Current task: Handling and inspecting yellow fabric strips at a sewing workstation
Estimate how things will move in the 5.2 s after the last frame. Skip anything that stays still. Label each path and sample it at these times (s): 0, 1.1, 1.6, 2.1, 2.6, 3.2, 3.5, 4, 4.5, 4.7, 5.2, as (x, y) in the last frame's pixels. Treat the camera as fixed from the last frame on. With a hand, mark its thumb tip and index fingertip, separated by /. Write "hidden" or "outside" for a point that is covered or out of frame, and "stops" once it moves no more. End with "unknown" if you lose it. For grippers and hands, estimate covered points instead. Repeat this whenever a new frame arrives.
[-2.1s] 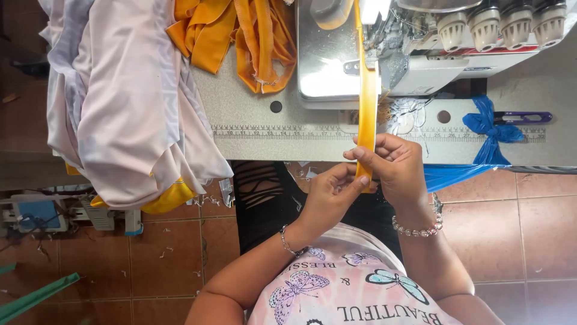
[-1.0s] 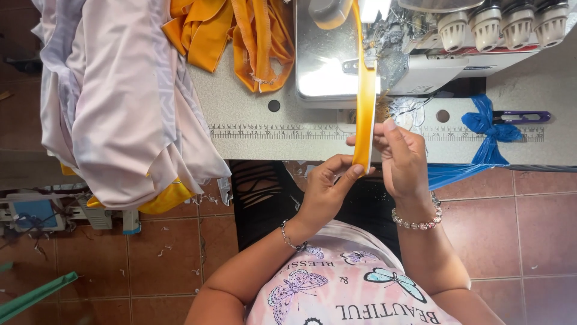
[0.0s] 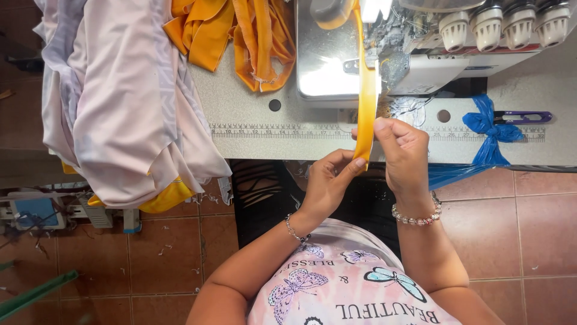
yellow fabric strip: (366, 113) (366, 113) (367, 117) (366, 115) (368, 105) (365, 66) (354, 46) hidden hidden hidden hidden
yellow fabric strip: (208, 38) (208, 38) (208, 38) (208, 38) (208, 38) (208, 38) (208, 38) outside (286, 143) (208, 129) (353, 194)
left hand: (364, 158)/(365, 158) (364, 162)/(365, 158) (364, 163)/(361, 155) (366, 166)/(367, 163) (371, 152)/(368, 151) (382, 144)/(379, 107) (369, 133)/(371, 107) outside (236, 138)/(250, 82) (67, 85)/(49, 33) (355, 200)/(362, 175)
right hand: (375, 119)/(365, 121) (359, 132)/(358, 135) (356, 130)/(358, 130) (355, 139)/(358, 138) (362, 128)/(367, 126) (371, 116)/(374, 108) (377, 115)/(382, 109) (377, 142)/(378, 132) (309, 197)/(308, 148) (338, 194)/(336, 195) (359, 174)/(356, 186)

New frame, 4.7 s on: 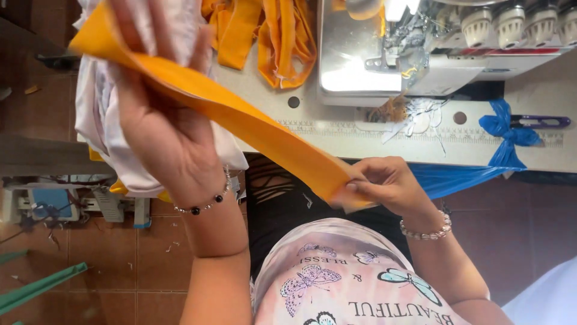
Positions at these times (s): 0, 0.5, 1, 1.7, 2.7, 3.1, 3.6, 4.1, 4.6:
yellow fabric strip: (230, 117) (365, 188) (345, 174) (343, 168) (383, 116) (389, 118) (383, 109) (378, 119) (382, 117)
left hand: (112, 66)/(99, 20) (367, 192)/(375, 166) (341, 157)/(342, 169) (359, 153)/(357, 144) (392, 72)/(393, 43) (395, 88)/(384, 73) (379, 148)/(370, 125) (372, 164)/(382, 164) (379, 166)/(387, 169)
right hand: (350, 186)/(348, 186) (372, 168)/(368, 180) (364, 164)/(359, 161) (356, 172)/(360, 143) (381, 128)/(379, 127) (391, 124)/(388, 120) (383, 120)/(388, 109) (403, 126)/(379, 130) (365, 146)/(368, 143)

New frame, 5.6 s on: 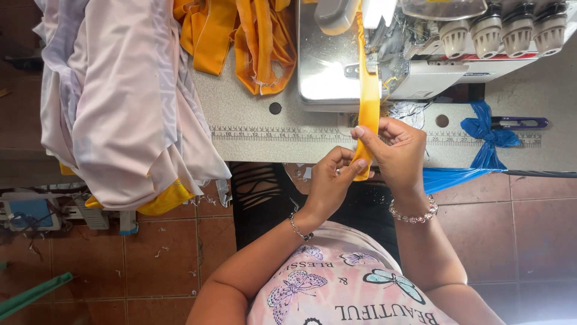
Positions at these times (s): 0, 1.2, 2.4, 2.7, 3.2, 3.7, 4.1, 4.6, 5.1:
yellow fabric strip: (369, 113) (367, 118) (366, 119) (365, 121) (366, 111) (368, 96) (365, 64) hidden hidden
bunch of sewn yellow strips: (265, 43) (265, 43) (265, 43) (265, 43) (265, 43) (265, 43) (265, 43) outside (267, 31)
left hand: (366, 159)/(363, 158) (369, 169)/(367, 162) (366, 172)/(362, 164) (367, 178)/(365, 174) (368, 164)/(368, 163) (368, 160)/(360, 154) (369, 116)/(372, 91) outside (204, 16)/(202, 11)
right hand: (356, 128)/(359, 126) (354, 137)/(357, 134) (354, 135)/(355, 136) (374, 132)/(361, 145) (353, 142)/(359, 138) (360, 146)/(367, 137) (372, 115)/(378, 107) (390, 133)/(390, 127) (372, 144)/(372, 136)

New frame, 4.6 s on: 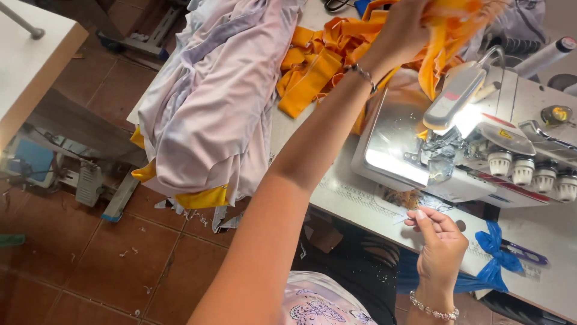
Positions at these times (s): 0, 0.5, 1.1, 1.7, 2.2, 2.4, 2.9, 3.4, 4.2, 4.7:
yellow fabric strip: (307, 86) (302, 87) (365, 183) (355, 196) (408, 232) (407, 230) (386, 232) (414, 209) (423, 202) (424, 204)
bunch of sewn yellow strips: (437, 32) (393, 107) stops
left hand: (418, 26)/outside (300, 74)/(301, 71) (362, 181)/(363, 175) (263, 151)/(271, 138) (396, 250)/(401, 224) (394, 244)/(398, 226) (397, 221)/(397, 214) (417, 195)/(419, 177) (431, 163)/(428, 159) (429, 176)/(426, 164)
right hand: (419, 212)/(420, 208) (404, 215)/(405, 209) (357, 232)/(375, 184) (399, 235)/(393, 231) (396, 240)/(389, 242) (393, 235)/(394, 235) (374, 233)/(377, 229) (383, 224)/(388, 220) (400, 214)/(400, 215) (405, 213)/(406, 210)

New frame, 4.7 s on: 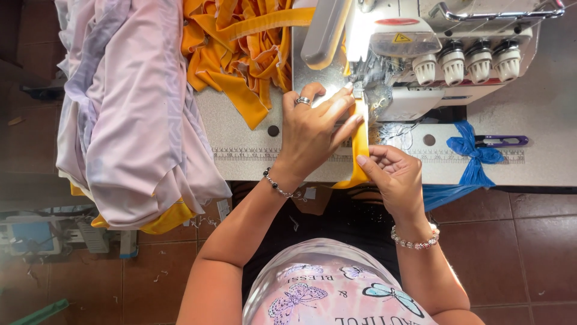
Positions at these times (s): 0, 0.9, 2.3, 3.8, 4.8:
left hand: (359, 115)/(352, 102) (357, 190)/(358, 185) (354, 189)/(358, 189) (358, 190)/(358, 184) (353, 188)/(355, 186)
right hand: (360, 157)/(361, 153) (365, 157)/(343, 164) (363, 145)/(342, 159) (341, 161)/(344, 161) (340, 167)/(343, 164)

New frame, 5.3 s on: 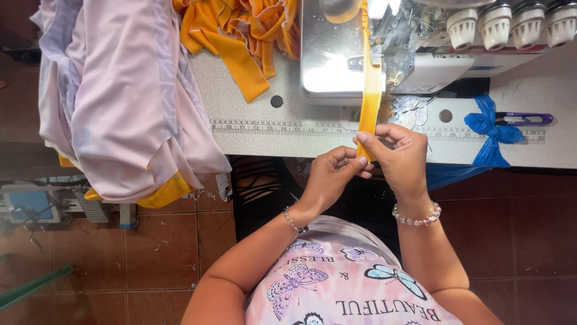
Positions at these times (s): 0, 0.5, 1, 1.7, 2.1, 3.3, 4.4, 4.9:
yellow fabric strip: (370, 108) (371, 99) (368, 61) hidden hidden hidden hidden hidden
yellow fabric strip: (240, 66) (240, 66) (240, 66) (290, 145) (419, 140) (349, 158) (364, 125) (370, 122)
left hand: (366, 158)/(369, 157) (365, 158)/(364, 156) (369, 128)/(379, 98) (347, 216)/(337, 166) (305, 185)/(309, 178) (320, 160)/(330, 128) (370, 90)/(372, 85) (383, 84)/(374, 65)
right hand: (358, 136)/(360, 134) (358, 142)/(366, 135) (372, 112)/(375, 103) (323, 195)/(323, 174) (557, 115)/(555, 107) (347, 155)/(348, 154) (353, 138)/(354, 135) (366, 121)/(367, 116)

